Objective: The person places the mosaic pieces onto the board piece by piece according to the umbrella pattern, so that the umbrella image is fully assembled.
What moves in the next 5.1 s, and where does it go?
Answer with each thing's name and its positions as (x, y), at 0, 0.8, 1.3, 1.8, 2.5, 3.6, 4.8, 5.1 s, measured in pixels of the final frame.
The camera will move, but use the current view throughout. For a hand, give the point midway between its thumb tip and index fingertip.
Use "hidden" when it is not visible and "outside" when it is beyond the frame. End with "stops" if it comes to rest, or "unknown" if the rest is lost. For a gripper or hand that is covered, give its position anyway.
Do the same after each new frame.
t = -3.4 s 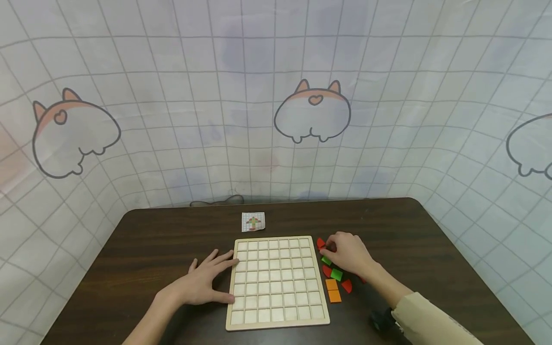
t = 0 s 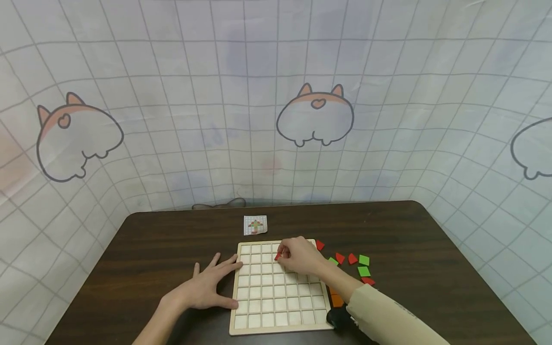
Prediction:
red quarter-circle tile: (320, 245) (320, 245) hidden hidden (320, 246) (323, 243) (299, 253) (293, 257)
right hand: (278, 254) (281, 254) (294, 251) (311, 243) (318, 241) (322, 242) (298, 251) (293, 254)

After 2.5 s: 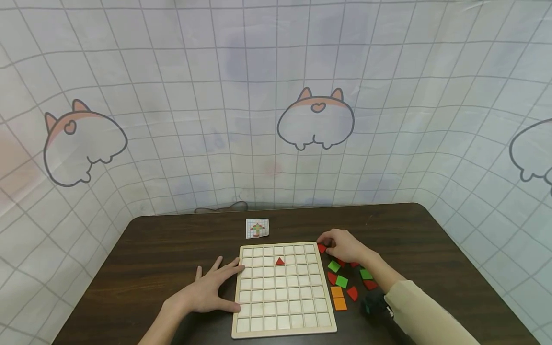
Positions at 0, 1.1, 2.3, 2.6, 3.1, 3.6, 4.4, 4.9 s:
red quarter-circle tile: (322, 249) (324, 246) (300, 256) (294, 260) (281, 266) (272, 269) (269, 271) (271, 262)
right hand: (319, 244) (323, 244) (299, 253) (294, 257) (282, 262) (274, 265) (271, 266) (292, 258)

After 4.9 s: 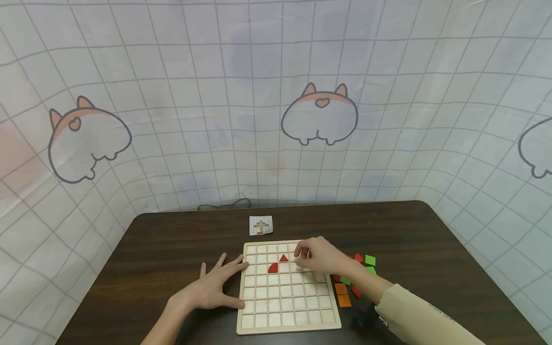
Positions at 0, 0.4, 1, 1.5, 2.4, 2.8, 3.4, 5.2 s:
green square tile: (370, 260) (370, 260) (370, 260) (376, 255) (375, 252) (370, 247) (357, 244) (295, 257)
wooden grid board: (285, 284) (285, 284) (287, 276) stops
right hand: (295, 256) (317, 253) (360, 251) (367, 254) (370, 251) (366, 246) (354, 242) (294, 255)

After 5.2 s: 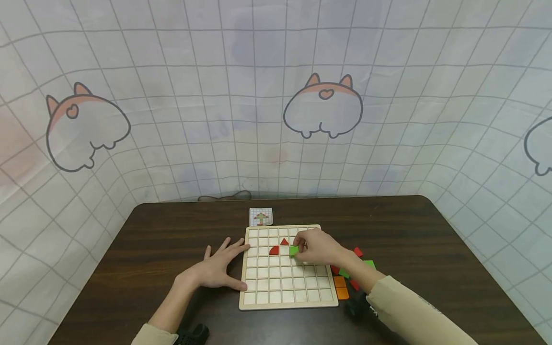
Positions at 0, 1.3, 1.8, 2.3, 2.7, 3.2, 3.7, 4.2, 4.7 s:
red quarter-circle tile: (373, 275) (373, 275) (373, 275) (373, 275) (373, 275) (379, 271) (384, 267) (385, 268) (379, 261)
right hand: (294, 248) (302, 247) (329, 242) (353, 248) (365, 262) (375, 265) (378, 264) (378, 266) (373, 259)

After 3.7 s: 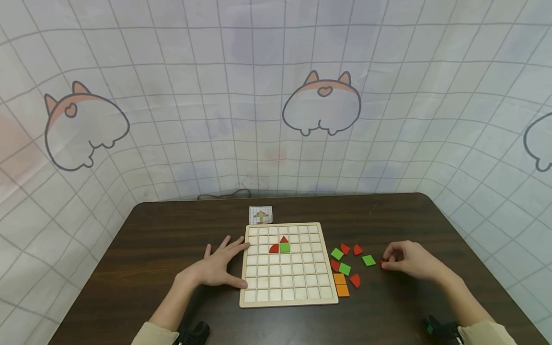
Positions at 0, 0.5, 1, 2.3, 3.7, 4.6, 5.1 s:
red quarter-circle tile: (384, 265) (384, 265) (379, 258) (333, 248) (295, 246) stops
right hand: (378, 261) (377, 263) (372, 257) (328, 247) (293, 244) (321, 236) (335, 234)

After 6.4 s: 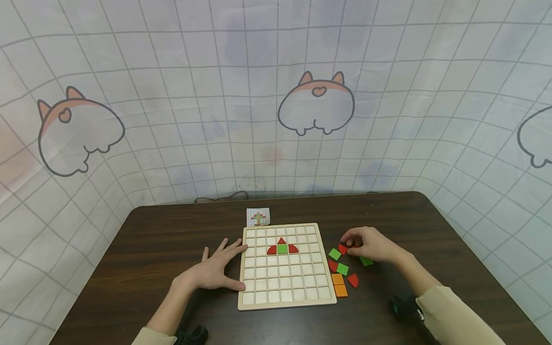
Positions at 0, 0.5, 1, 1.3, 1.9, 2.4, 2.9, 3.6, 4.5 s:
red quarter-circle tile: (342, 249) (342, 249) (342, 243) (340, 241) (330, 243) (317, 246) (306, 250) (292, 255) (268, 260)
right hand: (342, 244) (339, 246) (341, 243) (338, 239) (329, 240) (316, 243) (305, 248) (291, 251) (270, 256)

